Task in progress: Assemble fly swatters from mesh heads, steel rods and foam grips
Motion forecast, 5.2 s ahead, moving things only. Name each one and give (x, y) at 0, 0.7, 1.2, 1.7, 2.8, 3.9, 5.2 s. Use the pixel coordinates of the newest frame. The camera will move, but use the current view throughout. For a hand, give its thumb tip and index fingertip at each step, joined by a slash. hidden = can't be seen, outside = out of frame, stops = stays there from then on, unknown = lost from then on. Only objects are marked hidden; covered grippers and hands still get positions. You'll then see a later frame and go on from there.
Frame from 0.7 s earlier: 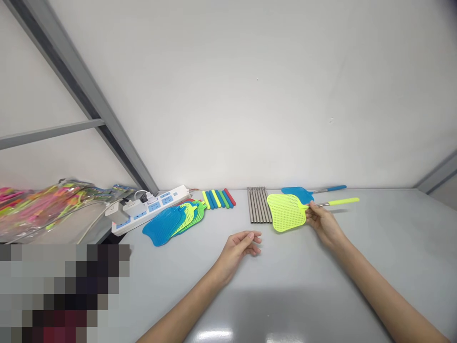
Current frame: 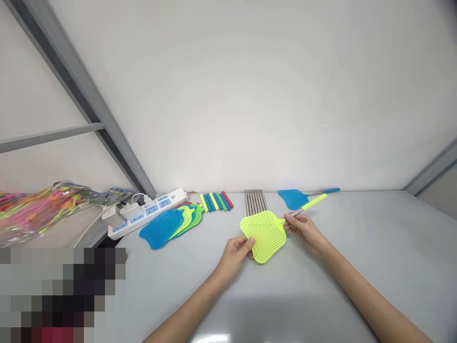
yellow-green fly swatter: (281, 223) (303, 211) (310, 203) (305, 197) stops
blue mesh swatter head: (162, 228) (162, 228) (162, 228) (159, 228) (171, 225) (185, 218) (267, 261)
left hand: (256, 238)/(265, 245) (255, 239)/(262, 240) (239, 232)/(244, 223) (198, 218)/(180, 210) (191, 226)/(183, 212) (192, 223)/(188, 206) (270, 299)/(282, 268)
right hand: (287, 216)/(283, 220) (305, 204)/(303, 211) (310, 199)/(313, 203) (307, 192)/(305, 194) (310, 193)/(309, 194) (278, 215)/(276, 211) (291, 212)/(283, 212)

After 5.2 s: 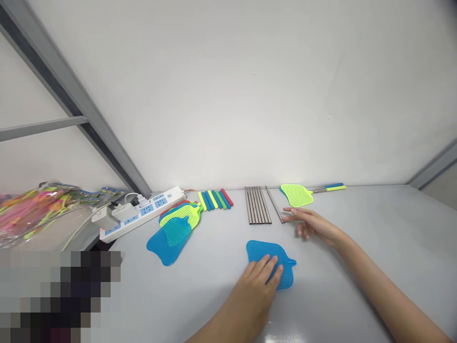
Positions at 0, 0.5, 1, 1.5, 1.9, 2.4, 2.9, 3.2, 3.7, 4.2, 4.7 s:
blue mesh swatter head: (271, 264) (263, 269) (265, 274) (265, 272) (265, 271) (265, 270) (263, 261) (261, 256) stops
steel rod: (275, 204) (280, 202) (285, 203) (285, 202) (290, 206) (289, 204) (292, 204) (296, 195) (306, 201) (296, 220) (296, 220)
left hand: (275, 303)/(286, 269) (279, 292)/(283, 264) (281, 314)/(272, 253) (282, 313)/(272, 253) (280, 310)/(272, 252) (277, 304)/(270, 249) (276, 290)/(265, 240) (272, 281)/(261, 235) (269, 274)/(257, 229) (271, 278)/(261, 229) (271, 278)/(261, 229)
right hand: (295, 210)/(286, 209) (295, 208)/(286, 206) (306, 203)/(302, 204) (292, 218)/(291, 204) (304, 221)/(297, 207) (302, 218)/(299, 209) (311, 206)/(304, 205) (318, 199)/(312, 196) (332, 190)/(320, 197) (316, 194)/(306, 206) (315, 195)/(307, 206)

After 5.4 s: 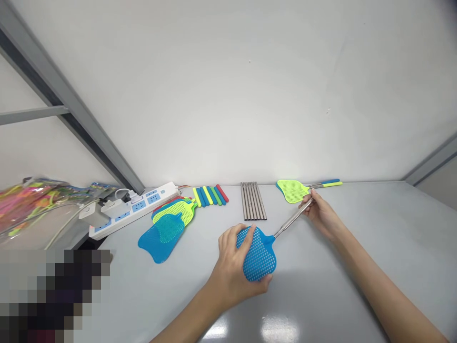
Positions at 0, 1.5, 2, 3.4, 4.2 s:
blue mesh swatter head: (256, 254) (258, 251) (246, 255) (247, 266) (247, 263)
steel rod: (293, 218) (298, 215) (288, 220) (288, 235) (289, 235)
left hand: (263, 276)/(256, 228) (242, 237)/(223, 217) (237, 235)/(245, 235) (239, 242)/(244, 244) (239, 239)/(244, 243)
right hand: (314, 190)/(305, 201) (315, 197)/(309, 205) (311, 200)/(308, 206) (303, 212)/(312, 224) (305, 213)/(312, 225)

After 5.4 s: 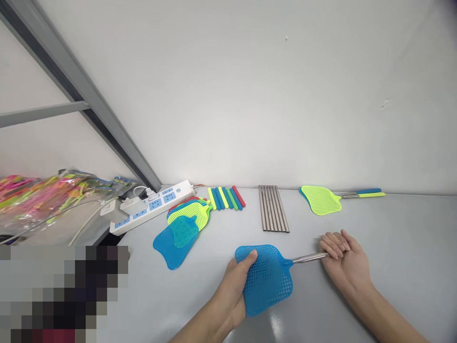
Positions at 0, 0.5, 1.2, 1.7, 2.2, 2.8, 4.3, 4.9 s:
blue mesh swatter head: (264, 277) (262, 269) (255, 259) (254, 259) (254, 264) (252, 264) (250, 258) (258, 260)
steel rod: (318, 256) (321, 251) (314, 250) (311, 246) (311, 249) (314, 251) (315, 245) (325, 245)
left hand: (257, 250)/(261, 255) (254, 244)/(262, 247) (255, 238)/(259, 240) (255, 237)/(258, 238) (255, 240)/(258, 242) (253, 240)/(253, 243) (238, 230)/(239, 225) (243, 233)/(245, 227)
right hand: (342, 233)/(351, 250) (342, 230)/(349, 247) (332, 228)/(339, 244) (330, 225)/(336, 240) (328, 227)/(335, 242) (329, 229)/(334, 248) (314, 227)/(311, 241) (302, 239)/(292, 247)

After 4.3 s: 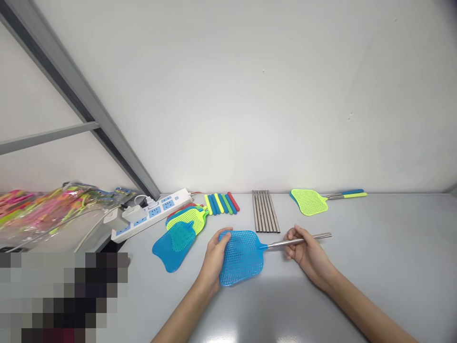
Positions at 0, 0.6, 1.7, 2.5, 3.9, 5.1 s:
blue mesh swatter head: (242, 256) (249, 258) (250, 257) (249, 257) (261, 276) (257, 253)
steel rod: (299, 241) (307, 240) (306, 239) (305, 238) (305, 232) (321, 245)
blue foam grip: (213, 205) (213, 205) (213, 205) (216, 218) (219, 268) (224, 281)
left hand: (231, 232)/(233, 228) (236, 234)/(238, 229) (229, 230)/(222, 217) (226, 230)/(221, 223) (232, 228)/(238, 237) (255, 253)/(258, 262)
right hand: (298, 226)/(295, 238) (287, 236)/(279, 245) (285, 237)/(275, 243) (283, 245)/(275, 244) (290, 240)/(292, 243) (289, 244)/(297, 249)

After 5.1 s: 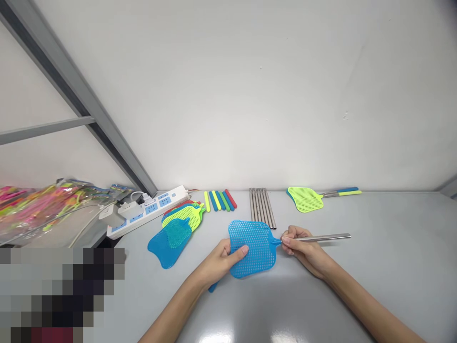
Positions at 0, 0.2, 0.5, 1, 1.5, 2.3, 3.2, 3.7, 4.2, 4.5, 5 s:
blue mesh swatter head: (253, 248) (253, 247) (262, 241) (350, 291) (381, 221) (374, 240) (360, 226) (357, 225) (354, 218) (351, 218) (342, 218)
steel rod: (316, 239) (315, 236) (312, 217) (306, 208) (306, 220) (295, 224) (292, 237) (291, 238) (294, 239) (293, 240) (290, 245)
blue foam grip: (219, 275) (221, 276) (229, 282) (234, 256) (238, 244) (235, 228) (255, 243) (257, 244) (261, 251) (261, 252) (259, 261)
left hand: (250, 248)/(253, 256) (250, 245)/(257, 252) (253, 245)/(252, 263) (233, 241)/(239, 223) (234, 233)/(234, 218) (229, 226)/(227, 224) (253, 248)/(256, 238) (256, 250)/(259, 239) (261, 257)/(266, 245) (263, 259)/(268, 246) (266, 263)/(273, 254)
right hand: (284, 240)/(292, 244) (285, 237)/(292, 241) (298, 220)/(293, 225) (312, 217)/(295, 213) (320, 214)/(304, 206) (303, 218)/(285, 213) (299, 222)/(282, 231) (298, 223)/(281, 227) (299, 218)/(280, 227) (300, 219)/(280, 230) (291, 226)/(275, 228)

